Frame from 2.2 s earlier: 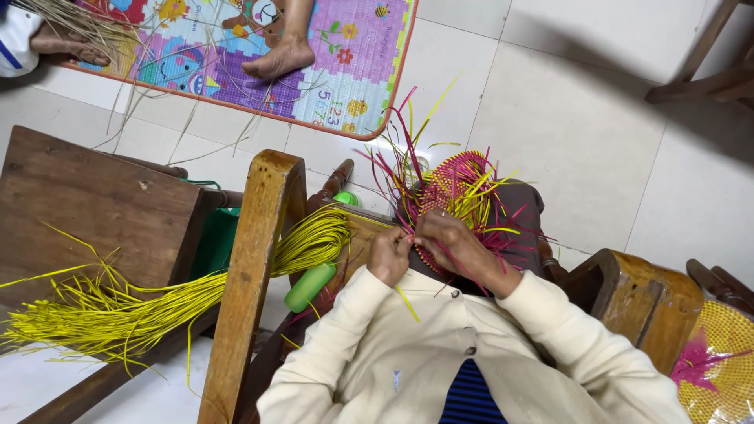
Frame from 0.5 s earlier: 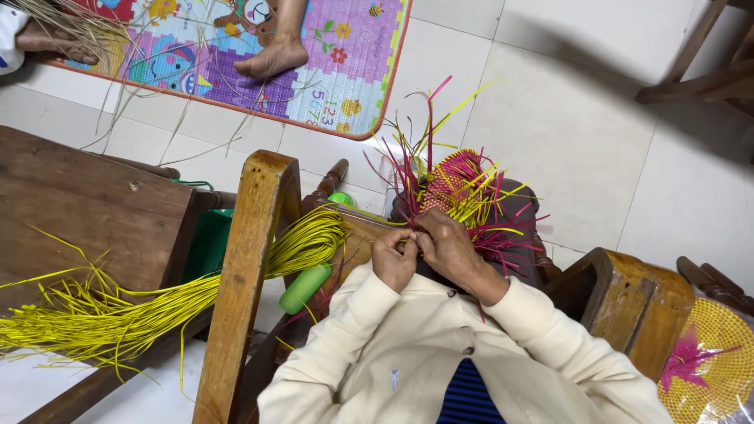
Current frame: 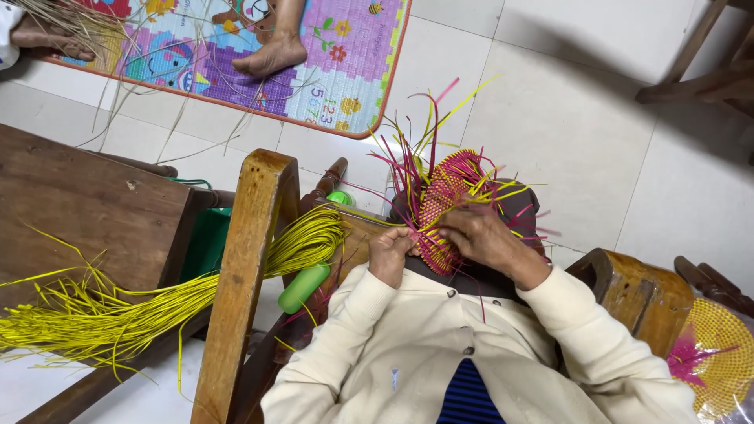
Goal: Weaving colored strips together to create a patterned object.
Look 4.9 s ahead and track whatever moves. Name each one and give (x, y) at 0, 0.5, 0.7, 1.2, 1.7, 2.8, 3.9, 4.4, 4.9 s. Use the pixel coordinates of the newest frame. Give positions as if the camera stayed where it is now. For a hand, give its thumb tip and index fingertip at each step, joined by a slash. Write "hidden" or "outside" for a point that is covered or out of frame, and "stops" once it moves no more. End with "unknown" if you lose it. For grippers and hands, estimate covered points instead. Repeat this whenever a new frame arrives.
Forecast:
right hand: (437, 231)/(432, 226) (418, 239)/(416, 232) (423, 243)/(421, 248) (420, 229)/(418, 222) (431, 231)/(427, 230) (438, 237)/(433, 229) (424, 235)/(418, 231) (432, 241)/(424, 227) (418, 244)/(415, 241)

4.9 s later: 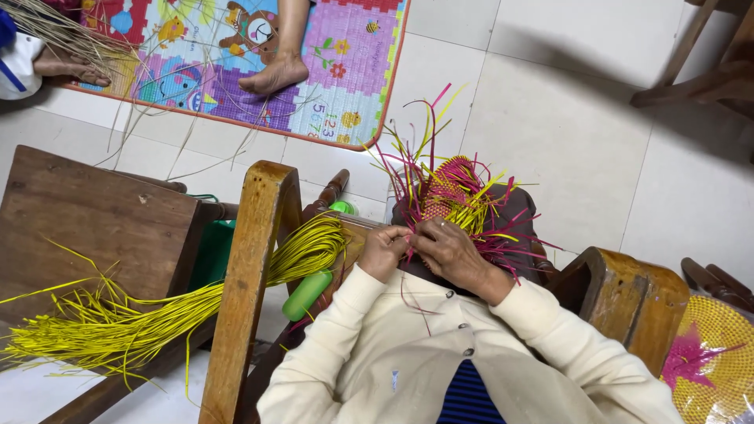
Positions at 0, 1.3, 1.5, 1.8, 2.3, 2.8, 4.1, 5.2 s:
left hand: (411, 238)/(415, 233) (417, 235)/(423, 233) (420, 233)/(425, 236) (423, 232)/(428, 230) (421, 237)/(422, 228) (418, 232)/(423, 230) (425, 232)/(428, 233) (424, 232)/(429, 233)
right hand: (415, 246)/(412, 243) (438, 221)/(439, 224) (419, 230)/(421, 222) (451, 222)/(443, 220) (427, 239)/(422, 224) (434, 225)/(432, 226) (431, 262)/(435, 268) (439, 250)/(438, 254)

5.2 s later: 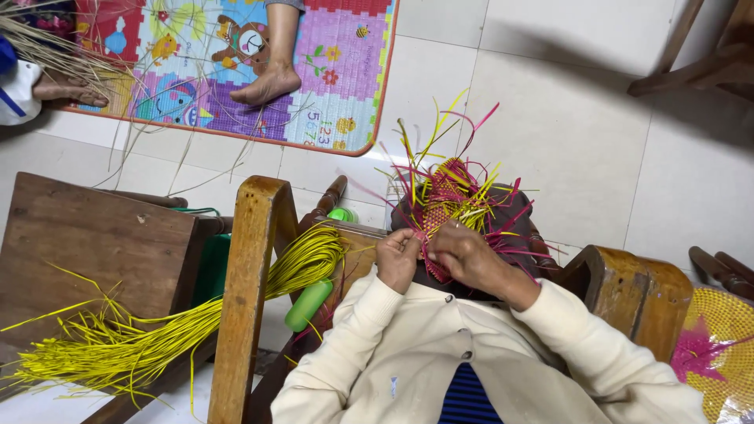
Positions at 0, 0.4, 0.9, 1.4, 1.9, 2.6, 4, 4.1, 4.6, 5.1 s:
right hand: (433, 254)/(432, 258) (435, 235)/(426, 229) (377, 275)/(379, 284) (445, 247)/(439, 241) (432, 250)/(421, 223) (431, 253)/(428, 255) (428, 226)/(419, 226) (445, 222)/(436, 219) (459, 238)/(451, 233) (425, 239)/(426, 240)

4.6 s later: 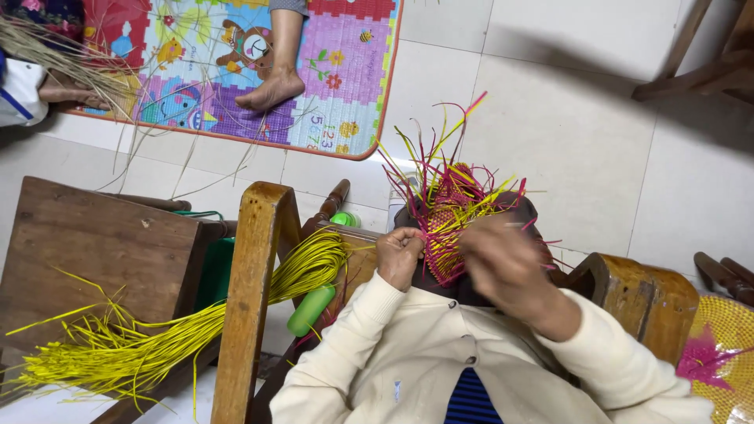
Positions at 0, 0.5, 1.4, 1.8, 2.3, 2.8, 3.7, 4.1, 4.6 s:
right hand: (465, 246)/(457, 241) (430, 245)/(431, 247) (431, 236)/(427, 234) (443, 248)/(446, 237) (438, 241)/(434, 248) (442, 243)/(435, 230) (439, 241)/(428, 231) (443, 239)/(428, 235) (420, 257)/(413, 260)

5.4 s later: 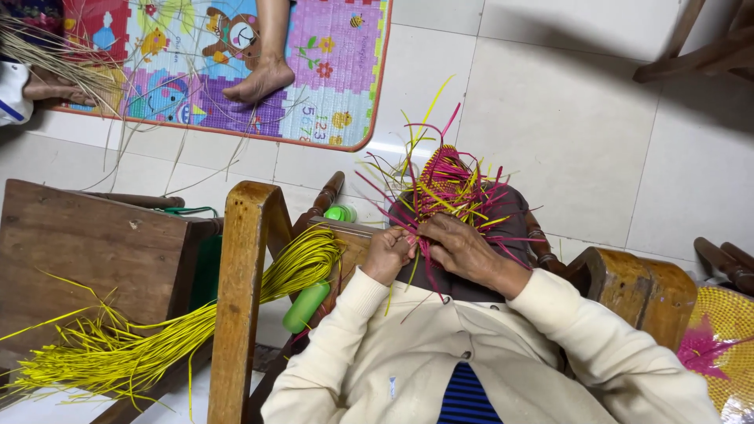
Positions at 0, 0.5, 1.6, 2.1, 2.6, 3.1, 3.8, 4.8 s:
left hand: (413, 236)/(418, 238) (407, 231)/(417, 239) (417, 239)/(423, 235) (421, 240)/(422, 232) (418, 236)/(424, 231) (416, 235)/(421, 230) (421, 233)/(427, 232) (433, 234)/(430, 244)
right hand: (427, 245)/(414, 232) (422, 250)/(421, 245) (426, 233)/(424, 236) (431, 240)/(420, 229) (432, 242)/(426, 243) (420, 226)/(414, 226) (442, 245)/(432, 248) (420, 232)/(416, 242)

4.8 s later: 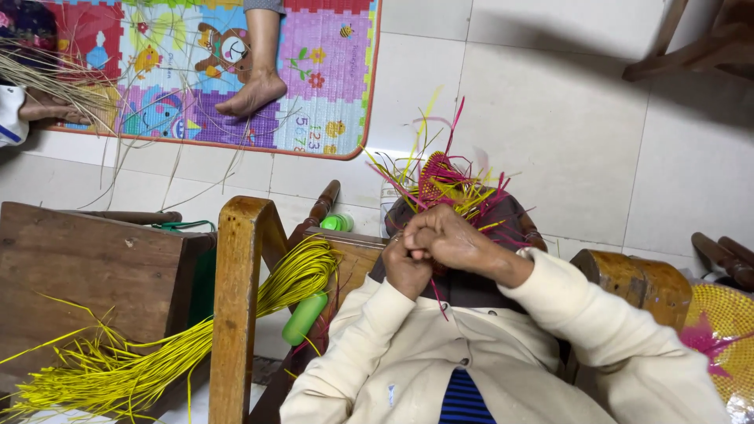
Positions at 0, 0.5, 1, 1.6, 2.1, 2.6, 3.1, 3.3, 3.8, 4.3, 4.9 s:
left hand: (425, 241)/(422, 251) (418, 238)/(417, 238) (417, 240)/(421, 238) (411, 237)/(414, 239) (406, 236)/(411, 241) (405, 230)/(415, 236) (417, 241)/(422, 238) (413, 243)/(420, 237) (414, 244)/(414, 237) (414, 236)/(419, 233) (413, 237)/(415, 231)
right hand: (411, 240)/(406, 250) (423, 242)/(418, 244) (423, 239)/(413, 235) (428, 239)/(421, 233) (419, 253)/(413, 255) (422, 225)/(428, 234) (412, 236)/(409, 232) (427, 235)/(421, 235) (417, 240)/(405, 232) (428, 232)/(417, 227) (417, 237)/(410, 237)

